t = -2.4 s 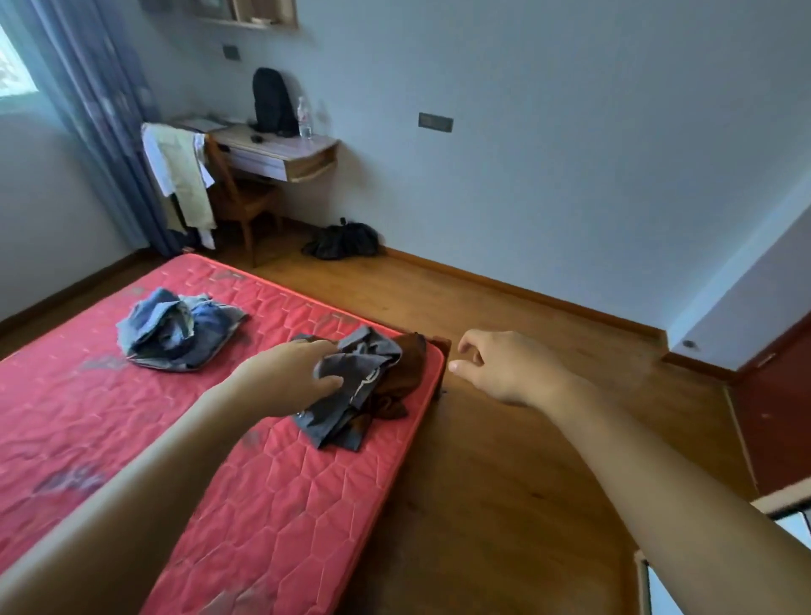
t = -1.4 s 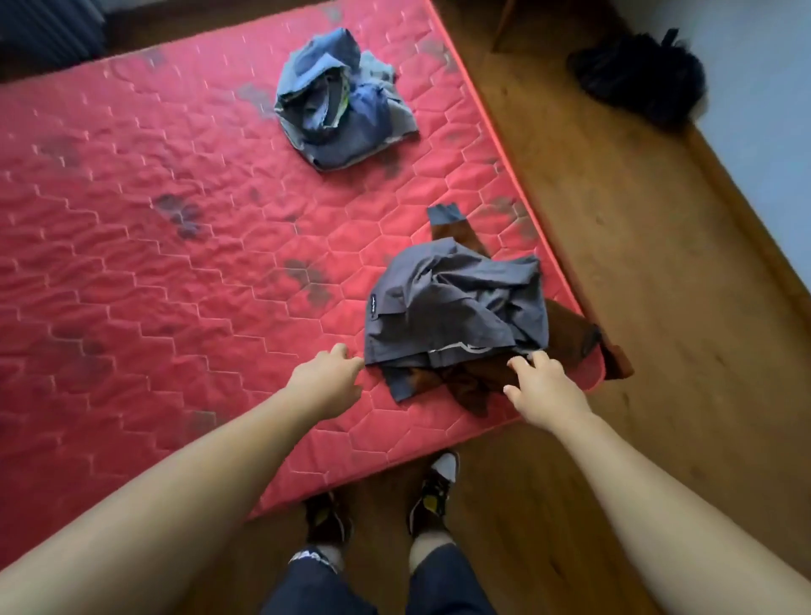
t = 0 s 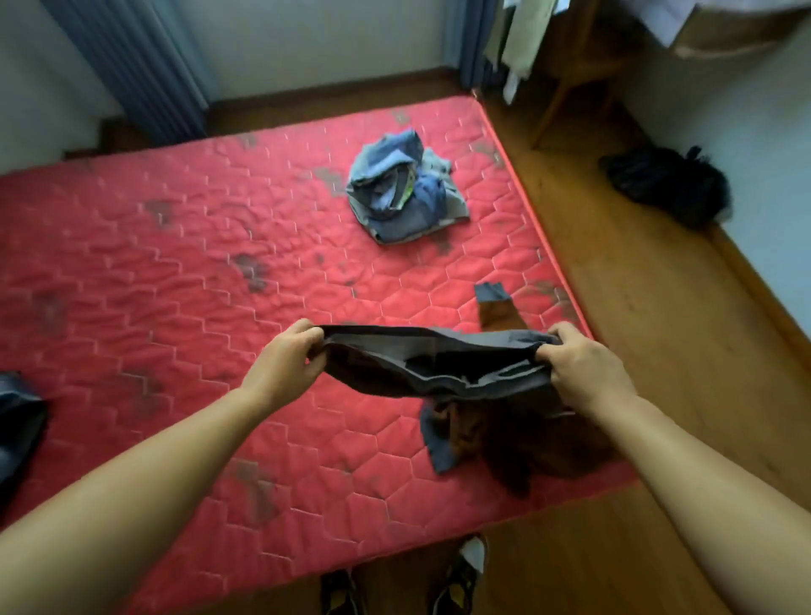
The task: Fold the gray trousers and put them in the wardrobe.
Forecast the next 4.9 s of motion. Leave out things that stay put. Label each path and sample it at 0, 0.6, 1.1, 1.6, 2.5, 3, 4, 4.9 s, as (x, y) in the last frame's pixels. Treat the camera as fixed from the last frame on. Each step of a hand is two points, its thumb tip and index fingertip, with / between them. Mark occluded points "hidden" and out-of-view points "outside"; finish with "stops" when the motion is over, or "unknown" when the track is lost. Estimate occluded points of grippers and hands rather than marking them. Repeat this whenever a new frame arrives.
gray trousers: (437, 361) (128, 81) outside outside (58, 253) outside outside outside
left hand: (321, 356)/(313, 357) outside unknown
right hand: (550, 367)/(540, 364) outside unknown

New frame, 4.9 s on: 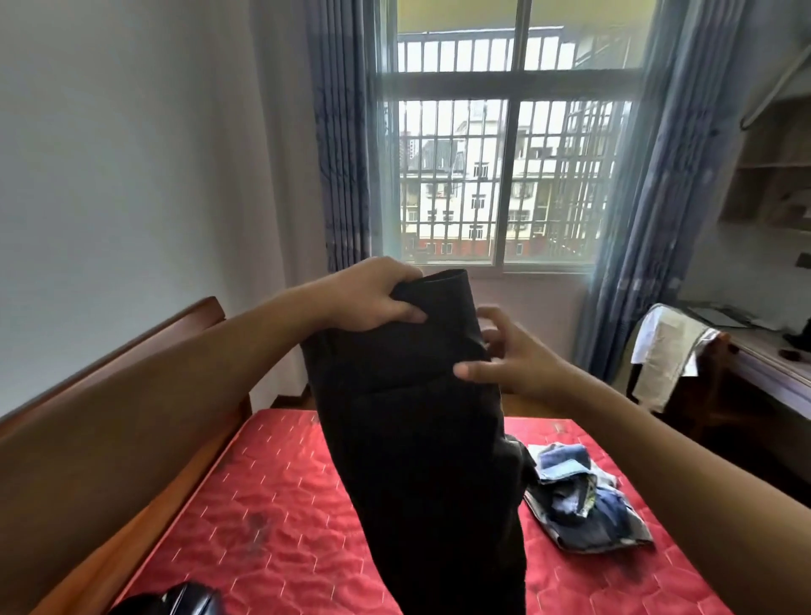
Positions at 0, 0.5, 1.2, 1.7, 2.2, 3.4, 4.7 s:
gray trousers: (424, 444) (424, 430) (376, 466) (382, 473) (355, 464) (496, 454) outside
left hand: (425, 314)/(424, 308) (409, 266)/(409, 261) (314, 291)/(322, 280) (390, 313)/(392, 310) (372, 297)/(370, 293) (386, 371)/(372, 314) outside
right hand: (460, 373)/(460, 326) (534, 410)/(524, 423) (482, 435)/(469, 429) (437, 405)/(442, 362) (467, 512)/(459, 503) (588, 380)/(617, 340) outside

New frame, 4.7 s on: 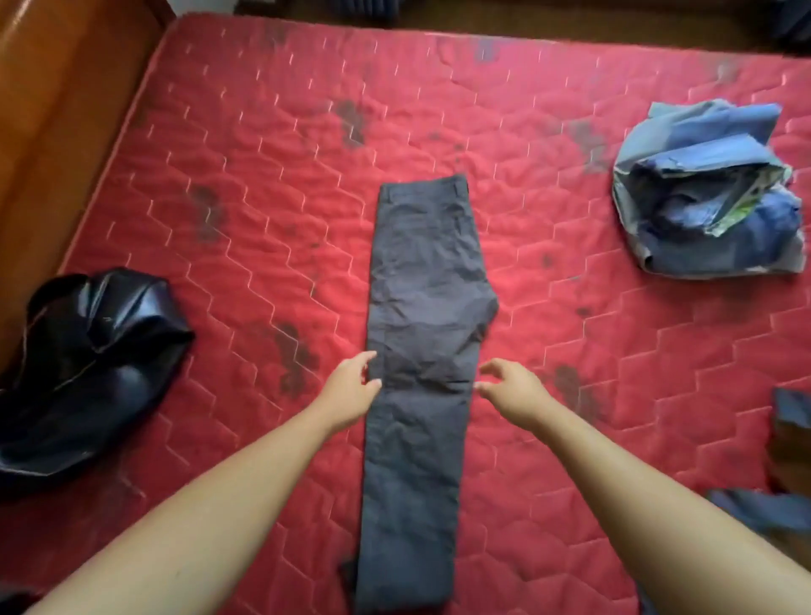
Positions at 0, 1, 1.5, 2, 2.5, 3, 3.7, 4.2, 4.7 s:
gray trousers: (422, 374) (412, 446) (416, 510) (416, 491) (421, 388) (428, 389) (425, 376) (428, 363) (429, 362)
left hand: (376, 387)/(372, 359) (368, 589)/(366, 535) outside/(363, 611) outside/(370, 613) (385, 462)/(387, 450) (385, 509)/(390, 503) (380, 389)/(381, 386) (412, 424)/(400, 389) (411, 373)/(402, 341)
right hand: (477, 388)/(481, 376) (424, 596)/(418, 581) outside outside (432, 460)/(427, 459) (448, 509)/(441, 504) (439, 390)/(445, 400) (440, 427)/(448, 394) (439, 377)/(447, 342)

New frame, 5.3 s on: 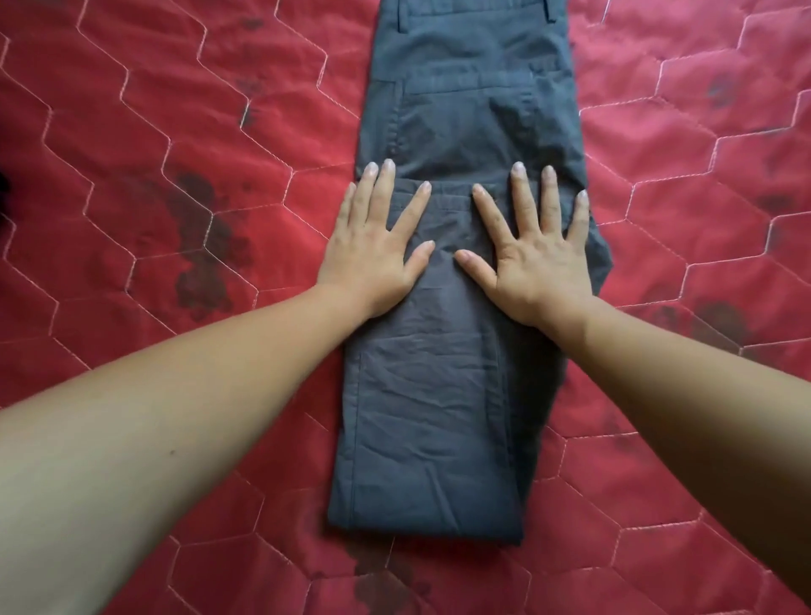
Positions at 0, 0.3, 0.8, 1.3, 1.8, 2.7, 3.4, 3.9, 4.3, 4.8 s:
gray trousers: (456, 273) (449, 334) (457, 349) (452, 374) (450, 351) (452, 397) (465, 403) (461, 353) (459, 352) (449, 348)
left hand: (426, 246)/(420, 188) (417, 340)/(407, 280) (440, 221)/(432, 159) (368, 352)/(371, 317) (381, 132)/(372, 75) (375, 428)/(386, 416) (370, 557)/(382, 550) (365, 497)/(374, 499) (397, 458)/(394, 394) (416, 311)/(410, 247)
right hand: (462, 251)/(485, 191) (455, 353)/(479, 289) (472, 215)/(498, 156) (458, 365)/(479, 320) (503, 132)/(512, 131) (492, 421)/(484, 419) (486, 574)/(475, 574) (501, 499)/(500, 514) (466, 484)/(480, 421) (458, 305)/(480, 246)

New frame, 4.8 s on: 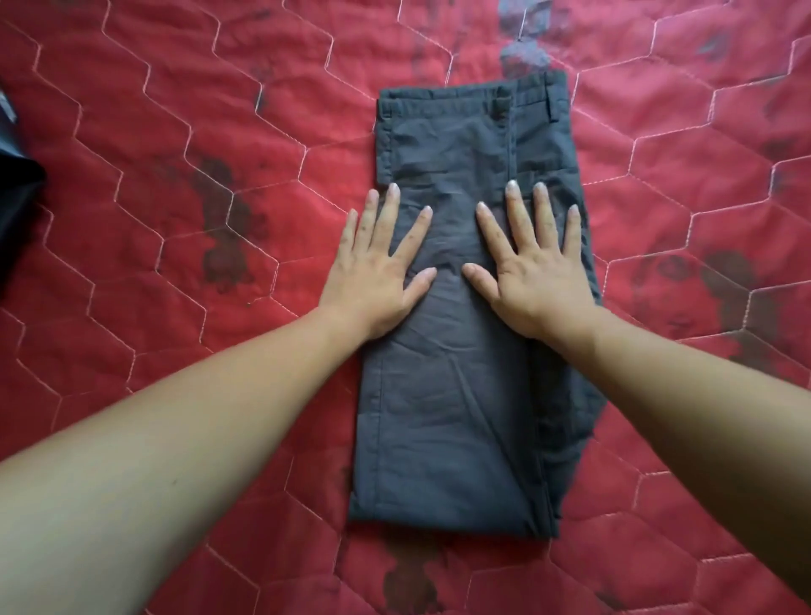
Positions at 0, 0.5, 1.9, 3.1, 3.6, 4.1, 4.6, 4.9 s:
gray trousers: (463, 311) (472, 304) (478, 324) (482, 260) (471, 275) (469, 277) (472, 286) (464, 449)
left hand: (429, 275)/(420, 215) (442, 177)/(429, 116) (356, 422)/(371, 394) (382, 271)/(392, 242) (446, 225)/(426, 165) (428, 339)/(414, 278) (431, 214)/(420, 162) (412, 355)/(394, 340)
right hand: (469, 268)/(488, 211) (461, 188)/(480, 130) (600, 434)/(572, 410) (555, 269)/(551, 266) (483, 229)/(505, 172) (499, 350)/(515, 290) (485, 226)/(512, 169) (516, 366)/(524, 320)

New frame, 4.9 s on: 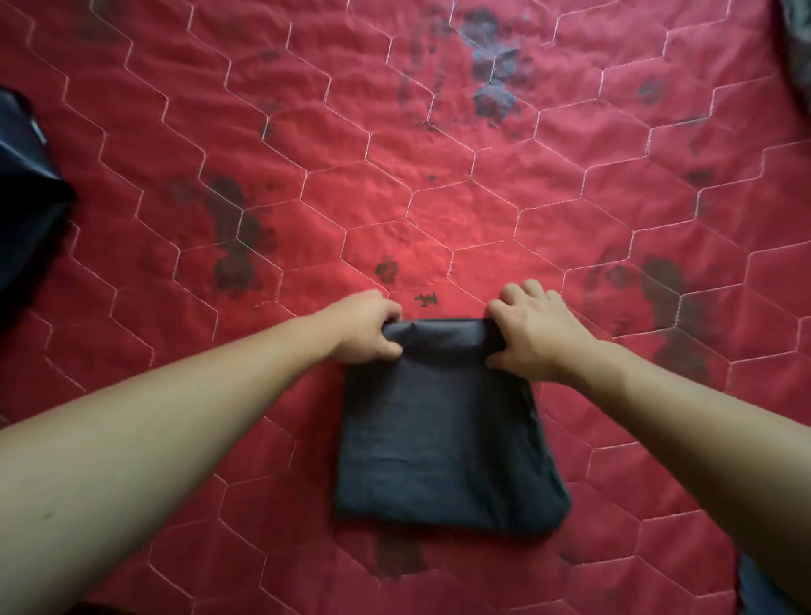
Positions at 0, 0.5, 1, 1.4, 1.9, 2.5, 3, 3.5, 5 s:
gray trousers: (444, 429) (472, 262) (457, 325) (455, 324) (452, 320) (442, 398) hidden hidden hidden
left hand: (399, 350)/(384, 336) (382, 305)/(385, 278) (442, 340)/(433, 284) (442, 310)/(430, 255) (414, 303)/(388, 247) (349, 421)/(358, 343) unknown
right hand: (488, 359)/(495, 320) (573, 292)/(552, 250) (455, 348)/(473, 295) (461, 307)/(476, 261) (476, 301)/(514, 254) (523, 404)/(485, 361) unknown

